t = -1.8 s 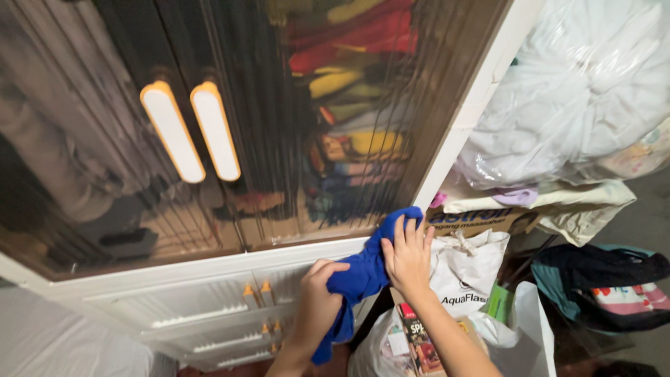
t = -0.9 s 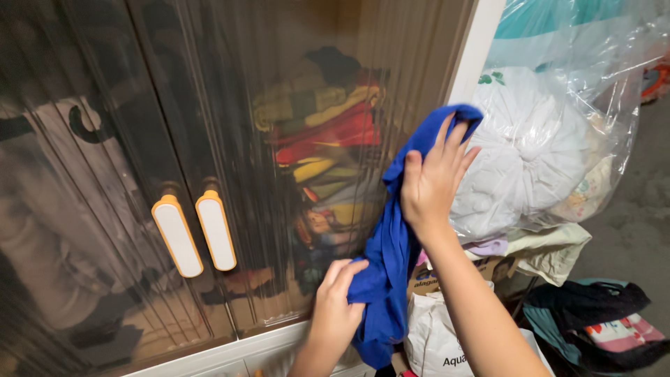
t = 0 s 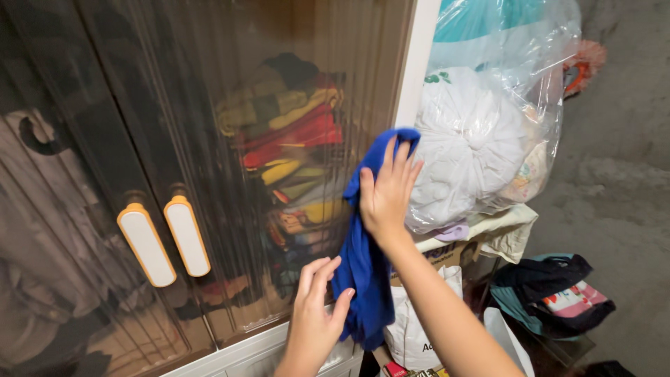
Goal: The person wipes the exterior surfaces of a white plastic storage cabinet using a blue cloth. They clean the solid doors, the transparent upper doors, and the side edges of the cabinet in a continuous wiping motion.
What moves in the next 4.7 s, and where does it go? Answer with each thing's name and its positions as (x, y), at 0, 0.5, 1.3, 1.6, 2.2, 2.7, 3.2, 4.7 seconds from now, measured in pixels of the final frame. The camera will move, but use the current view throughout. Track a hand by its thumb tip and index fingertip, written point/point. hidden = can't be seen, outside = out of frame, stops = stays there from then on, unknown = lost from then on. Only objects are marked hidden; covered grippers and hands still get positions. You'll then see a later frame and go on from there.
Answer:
blue cloth: (362, 246) (377, 223) (378, 196) (374, 174) (349, 167) (317, 197) (275, 188) (258, 301)
left hand: (351, 291)/(337, 260) (346, 297)/(335, 265) (291, 223)/(285, 192) (200, 141)/(181, 90) (141, 109)/(71, 30) (112, 123)/(17, 42) (95, 166)/outside (115, 303)/(82, 273)
right hand: (364, 171)/(396, 140) (382, 126)/(419, 90) (382, 86)/(430, 41) (372, 41)/outside (313, 39)/outside (239, 100)/(255, 21) (165, 101)/(156, 5) (199, 273)/(155, 280)

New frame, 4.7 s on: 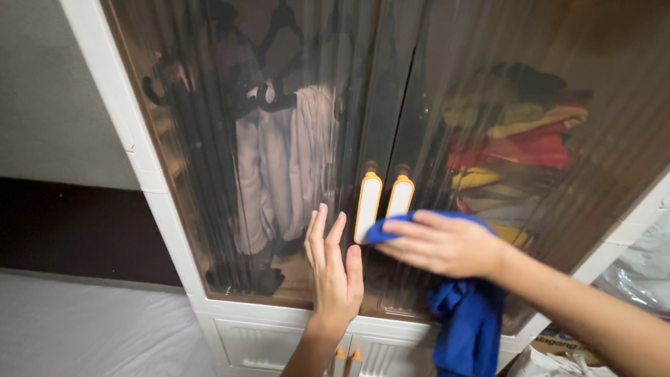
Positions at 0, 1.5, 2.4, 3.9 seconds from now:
blue cloth: (467, 295) (426, 298) (422, 259) (293, 173)
left hand: (354, 247)/(342, 215) (411, 234)/(366, 193) (430, 271)/(395, 223) (280, 64)/outside
right hand: (414, 249)/(383, 241) (448, 241)/(450, 216) (427, 206)/(412, 183) outside

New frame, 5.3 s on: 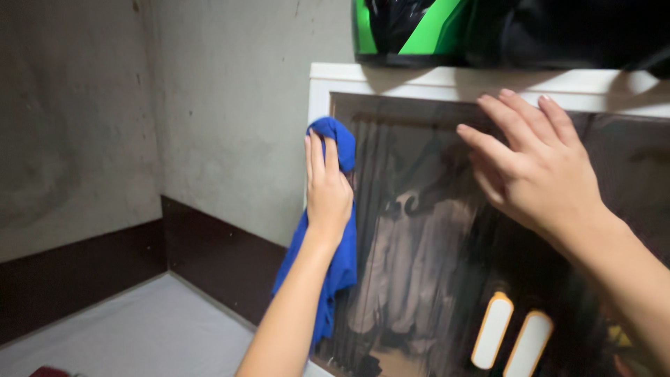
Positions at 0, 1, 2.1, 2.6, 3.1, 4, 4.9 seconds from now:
blue cloth: (341, 251) (303, 345) outside outside outside (349, 264) (322, 326)
left hand: (335, 170)/(326, 132) (329, 271)/(308, 251) outside/(331, 376) outside outside/(361, 348) (383, 190)/(381, 149) (351, 259)/(354, 233)
right hand: (478, 159)/(467, 128) (468, 150)/(469, 127) unknown

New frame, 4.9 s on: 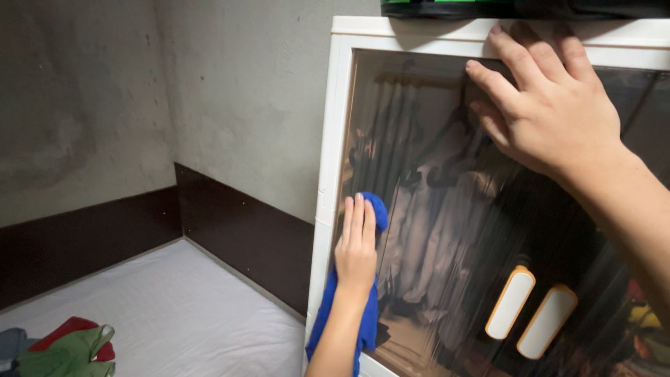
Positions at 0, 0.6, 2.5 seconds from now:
blue cloth: (333, 291) (342, 178) outside
left hand: (363, 227)/(367, 202) (374, 95)/(371, 57) (355, 339)/(352, 326)
right hand: (477, 108)/(475, 64) (472, 102)/(472, 59) (501, 151)/(508, 141)

